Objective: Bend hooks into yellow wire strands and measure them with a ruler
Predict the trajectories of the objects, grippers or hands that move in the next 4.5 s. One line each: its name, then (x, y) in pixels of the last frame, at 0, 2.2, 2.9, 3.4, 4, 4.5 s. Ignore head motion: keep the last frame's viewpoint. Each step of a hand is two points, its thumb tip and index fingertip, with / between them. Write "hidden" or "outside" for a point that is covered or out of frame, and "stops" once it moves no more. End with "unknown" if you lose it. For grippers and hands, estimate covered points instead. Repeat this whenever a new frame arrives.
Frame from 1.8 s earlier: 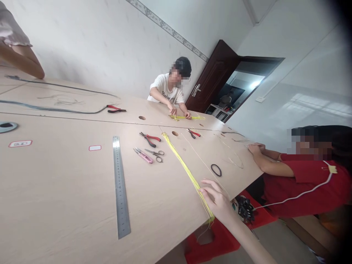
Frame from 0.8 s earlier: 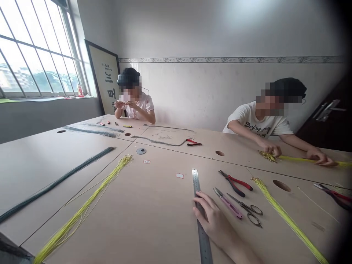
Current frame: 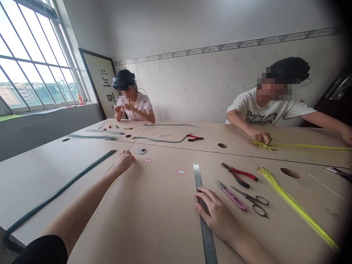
steel ruler: (202, 210) (214, 242) (222, 232) stops
single yellow strand with hook: hidden (147, 206) (153, 186) (158, 188) (158, 190) (159, 191)
left hand: (135, 159)/(134, 157) (167, 145)/(168, 145) (204, 213)/(205, 223) (202, 213)/(202, 229) (209, 222)/(206, 234) (211, 223)/(209, 236)
right hand: (197, 202)/(194, 197) (203, 229)/(190, 214) (207, 211)/(209, 222) (212, 213)/(211, 222) (213, 214)/(215, 226) (211, 221)/(213, 230)

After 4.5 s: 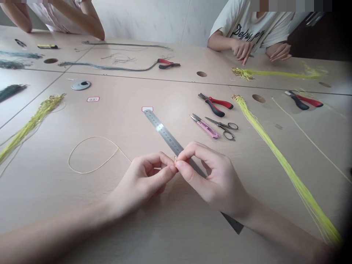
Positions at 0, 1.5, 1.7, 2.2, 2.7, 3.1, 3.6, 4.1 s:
red and black pliers: (215, 104) (215, 104) (215, 104) (215, 104) (214, 109) (241, 86) (202, 150) (189, 157)
single yellow strand with hook: (85, 139) (73, 137) (67, 138) (62, 139) (56, 144) (57, 145) (68, 143) (73, 144)
left hand: (179, 163)/(175, 177) (182, 164)/(175, 183) (180, 162)/(172, 181) (174, 159)/(167, 176) (176, 161)/(168, 175) (172, 157)/(168, 170) (161, 150)/(157, 157) (168, 157)/(163, 169)
right hand: (180, 161)/(181, 171) (180, 166)/(180, 173) (188, 161)/(185, 168) (215, 118)/(210, 115) (212, 117)/(225, 104) (250, 93)/(235, 92) (195, 152)/(196, 152) (186, 153)/(200, 161)

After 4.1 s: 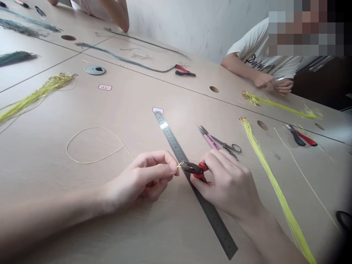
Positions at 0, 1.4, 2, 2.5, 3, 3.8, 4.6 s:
steel ruler: (191, 176) (191, 176) (191, 176) (191, 176) (191, 176) (191, 176) (192, 242)
red and black pliers: (197, 169) (195, 177) (196, 174) (254, 140) (246, 141) (243, 148) (243, 148)
single yellow strand with hook: (83, 131) (84, 133) (83, 132) (71, 129) (68, 131) (67, 132) (80, 131)
left hand: (177, 165)/(171, 177) (178, 173)/(171, 183) (181, 163)/(171, 173) (178, 160)/(169, 174) (179, 162)/(172, 175) (174, 154)/(169, 166) (168, 149)/(166, 150)
right hand: (192, 165)/(206, 175) (191, 169)/(204, 184) (194, 171)/(207, 185) (244, 140)/(247, 144) (239, 142)/(242, 146) (195, 162)/(191, 157) outside

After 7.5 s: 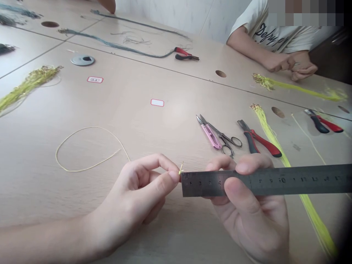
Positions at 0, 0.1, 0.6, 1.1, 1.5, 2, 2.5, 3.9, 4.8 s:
steel ruler: (269, 181) (270, 182) (267, 182) (268, 182) (268, 180) (269, 182) (268, 182) (267, 181) (246, 136)
single yellow strand with hook: (77, 131) (77, 131) (74, 134) (74, 134) (74, 135) (75, 135) (75, 136) (74, 135) (69, 134)
left hand: (185, 167)/(175, 188) (186, 168)/(174, 189) (182, 172)/(174, 193) (182, 181)/(172, 203) (180, 179)/(173, 201) (181, 181)/(173, 201) (181, 182)/(173, 203) (179, 181)/(171, 200) (185, 194)/(180, 212)
right hand: (228, 178)/(243, 174) (229, 177)/(243, 173) (229, 177)/(239, 173) (233, 181)/(244, 174) (235, 178)/(244, 169) (236, 181)/(246, 172) (238, 180)/(246, 170) (233, 181)/(241, 171) (215, 181)/(203, 184)

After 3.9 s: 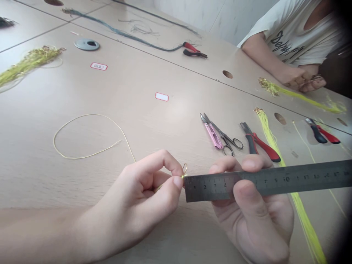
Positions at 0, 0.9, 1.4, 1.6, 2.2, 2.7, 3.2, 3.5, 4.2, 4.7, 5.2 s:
steel ruler: (272, 181) (256, 135) (263, 134) (274, 115) (245, 90) (251, 78) hidden hidden (291, 192) (285, 190) (286, 193)
single yellow strand with hook: (75, 117) (70, 115) (51, 114) (45, 112) (49, 114) (51, 114) (49, 119) (63, 123) (69, 123) (72, 124) (73, 124)
left hand: (181, 175)/(172, 194) (186, 189)/(180, 207) (181, 186)/(177, 202) (192, 180)/(184, 199) (189, 177)/(177, 191) (189, 181)/(177, 193) (188, 172)/(174, 188) (188, 178)/(178, 190) (186, 173)/(181, 184) (187, 177)/(183, 189) (188, 178)/(181, 186)
right hand: (239, 178)/(247, 170) (218, 178)/(205, 181) (197, 186)/(190, 189) (196, 184)/(191, 193) (192, 180)/(186, 183) (194, 186)/(188, 188) unknown

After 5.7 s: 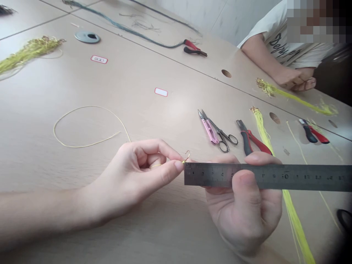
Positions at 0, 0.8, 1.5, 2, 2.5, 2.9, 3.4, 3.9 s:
left hand: (182, 162)/(179, 174) (182, 160)/(182, 171) (183, 165)/(175, 177) (185, 166)/(178, 176) (181, 167)/(180, 174) (182, 168)/(179, 178) (182, 173)/(176, 178) (180, 174)/(174, 181)

